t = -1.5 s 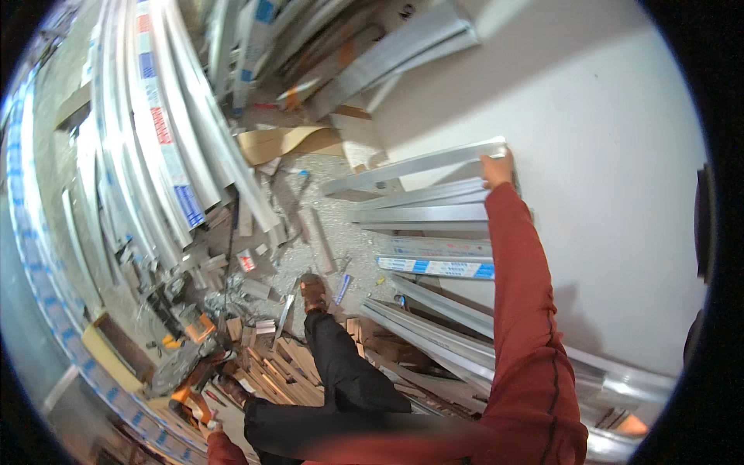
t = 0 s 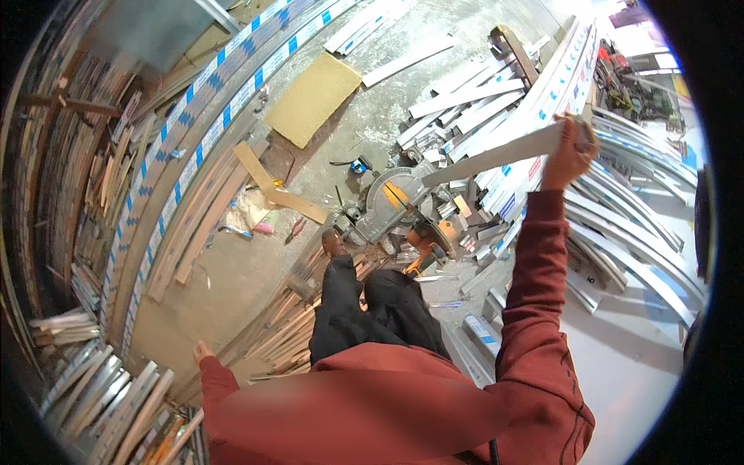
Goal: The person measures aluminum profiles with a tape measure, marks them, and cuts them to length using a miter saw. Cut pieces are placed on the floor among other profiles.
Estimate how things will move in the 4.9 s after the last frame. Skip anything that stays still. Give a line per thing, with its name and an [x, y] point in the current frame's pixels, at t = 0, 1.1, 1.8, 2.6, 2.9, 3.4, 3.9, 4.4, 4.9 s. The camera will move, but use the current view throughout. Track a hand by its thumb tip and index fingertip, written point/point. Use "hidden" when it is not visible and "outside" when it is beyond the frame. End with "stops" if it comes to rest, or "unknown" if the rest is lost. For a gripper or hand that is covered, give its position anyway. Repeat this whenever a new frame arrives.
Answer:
narrow plain aluminum profile: [500, 155] [508, 76] [423, 119] [360, 239] [363, 242] [370, 238] [352, 254] stops
orange miter saw: [401, 209] [401, 209] [401, 209] [401, 209] [401, 209] [419, 220] [409, 218] [407, 213] [411, 219]
left hand: [198, 337]/[192, 340] [464, 84]/[477, 71] [460, 101]/[451, 104] [435, 136]/[433, 144] [443, 142]/[444, 145] [425, 266]/[436, 272] [386, 226]/[395, 235] [376, 217]/[384, 233] [370, 209]/[383, 219]
right hand: [565, 121]/[580, 121] [526, 63]/[537, 62] [404, 119]/[418, 138] [346, 246]/[355, 254] [349, 246]/[357, 259] [369, 230]/[367, 245] stops

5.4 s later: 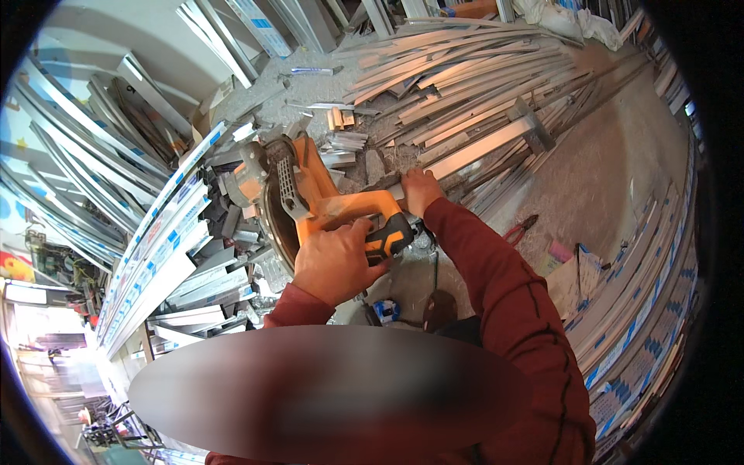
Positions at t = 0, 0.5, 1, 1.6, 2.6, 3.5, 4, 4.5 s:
left hand: [386, 260]/[365, 230] [388, 261]/[366, 229] [389, 263]/[367, 232] [391, 268]/[371, 237] [394, 277]/[378, 246] stops

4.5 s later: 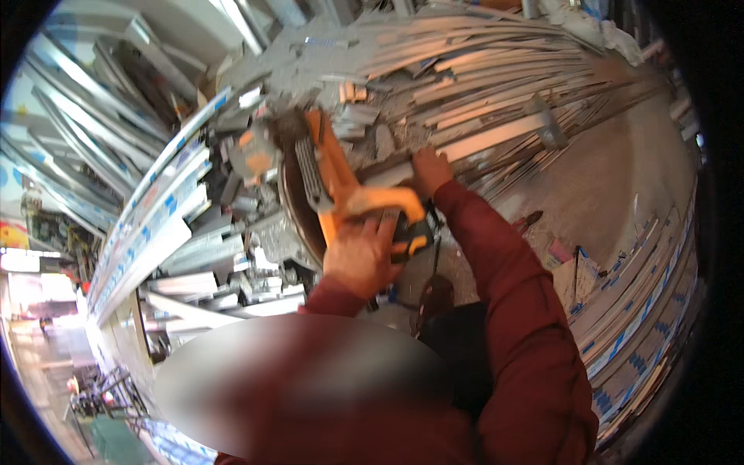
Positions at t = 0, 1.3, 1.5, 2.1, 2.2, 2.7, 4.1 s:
narrow plain aluminum profile: [456, 150] [130, 371] [177, 397] [255, 419] [246, 413] stops
orange miter saw: [325, 192] [306, 171] stops
wide plain aluminum profile: hidden [229, 420] [229, 420] [229, 420] [229, 420] [226, 408] [224, 392]
long plain aluminum profile: hidden [206, 345] [206, 345] [206, 345] [206, 345] [206, 345] [219, 364]
left hand: [395, 261]/[391, 222] [167, 377]/[143, 378] [231, 407]/[215, 409] [307, 398]/[298, 414] [302, 384]/[290, 400] [298, 381]/[291, 401] [260, 355]/[264, 360]
right hand: [406, 184]/[419, 164] [144, 363]/[105, 388] [232, 377]/[208, 381] [397, 321]/[395, 314] [397, 322]/[396, 315] [430, 319]/[429, 309] [417, 333]/[412, 326]

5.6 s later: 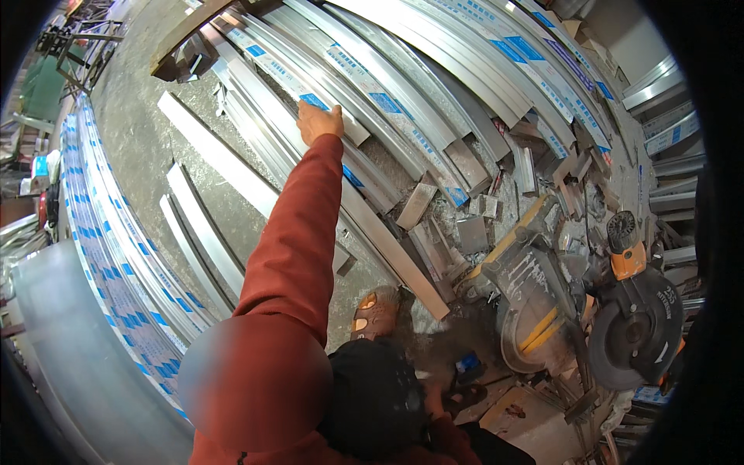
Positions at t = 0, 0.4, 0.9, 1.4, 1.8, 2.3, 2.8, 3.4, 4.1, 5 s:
orange miter saw: [599, 325] [599, 325] [599, 325] [599, 325] [599, 325] [599, 325] [599, 325] [599, 325] [591, 339] [587, 339]
blue-labeled aluminum profile: [291, 84] [279, 64] [300, 184] [318, 197] [399, 286] [523, 333] [547, 303] [570, 339] [568, 334] [573, 349]
left hand: [338, 109]/[302, 105] [323, 88]/[296, 89] [355, 270]/[369, 256] [396, 288]/[405, 282] [353, 209]/[366, 209] [411, 178]/[423, 185] [474, 202]/[468, 201] unknown
right hand: [410, 384]/[410, 380] [406, 386]/[407, 380] [433, 352]/[434, 343] [407, 337]/[431, 311] [480, 417]/[494, 407] [542, 390]/[558, 379] [563, 364]/[578, 357] [558, 355]/[571, 351] [575, 356]/[584, 344] [580, 366]/[590, 350]

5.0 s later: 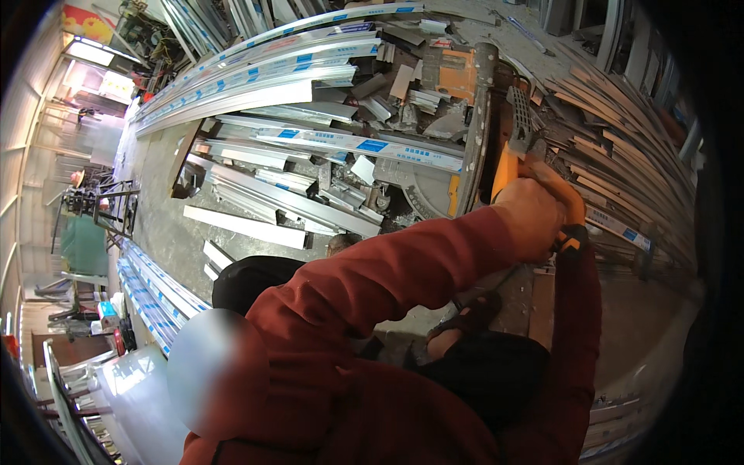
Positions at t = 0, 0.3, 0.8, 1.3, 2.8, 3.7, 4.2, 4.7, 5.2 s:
orange miter saw: [494, 151] [491, 146] [488, 150] [482, 152] [471, 185] [482, 125] stops
blue-labeled aluminum profile: [413, 153] [414, 154] [422, 156] [425, 156] [337, 153] [337, 153] [337, 153] [337, 153] [362, 153]
short blue-labeled aluminum profile piece: hidden hidden hidden hidden [556, 213] [135, 228] [226, 305] [219, 273] [219, 273]
left hand: [541, 253]/[541, 224] [543, 252]/[540, 224] [537, 256]/[537, 228] [525, 264]/[532, 232] [567, 141]/[580, 98] [221, 265]/[189, 252] [292, 322]/[283, 326] [306, 233]/[301, 230] [361, 156]/[365, 158]
right hand: [533, 183]/[533, 163] [546, 188]/[552, 176] [550, 198]/[560, 193] [542, 206]/[557, 195] [552, 220]/[556, 198] [369, 275]/[297, 261] [392, 322]/[387, 310] [400, 355]/[401, 347] [419, 346]/[418, 331]

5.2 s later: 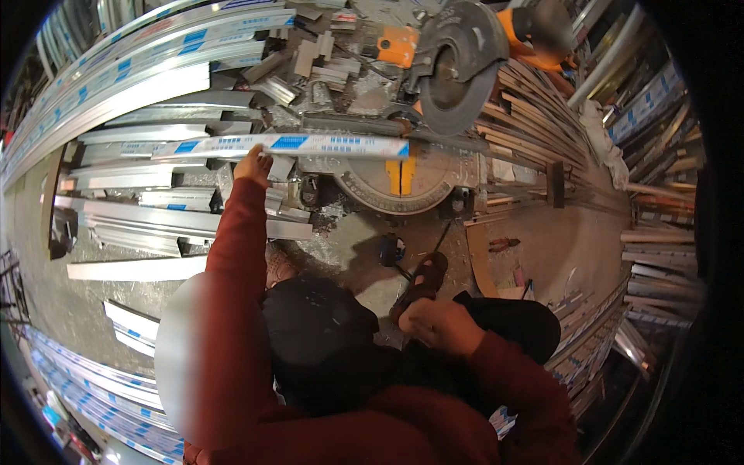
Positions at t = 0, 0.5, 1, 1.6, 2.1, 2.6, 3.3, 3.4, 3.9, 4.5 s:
orange miter saw: [436, 99] [436, 99] [436, 99] [436, 99] [436, 99] [436, 99] [425, 120] [429, 126] [434, 113] [426, 120]
blue-labeled aluminum profile: [285, 145] [353, 263] [488, 206] [491, 159] [481, 160] [486, 159] [508, 162] [529, 169] stops
left hand: [263, 150]/[265, 150] [274, 222]/[285, 225] [286, 238]/[283, 233] [297, 285]/[284, 261] [299, 309]/[286, 274] [278, 239]/[268, 180] [543, 135]/[515, 111] [536, 167]/[521, 138] [513, 206]/[505, 180] [502, 220]/[497, 196]
right hand: [419, 330]/[412, 317] [390, 266]/[394, 230] [463, 214]/[465, 188] [488, 174]/[488, 154] [496, 173]/[503, 154] [465, 169]/[479, 154] [461, 168]/[473, 157] stops

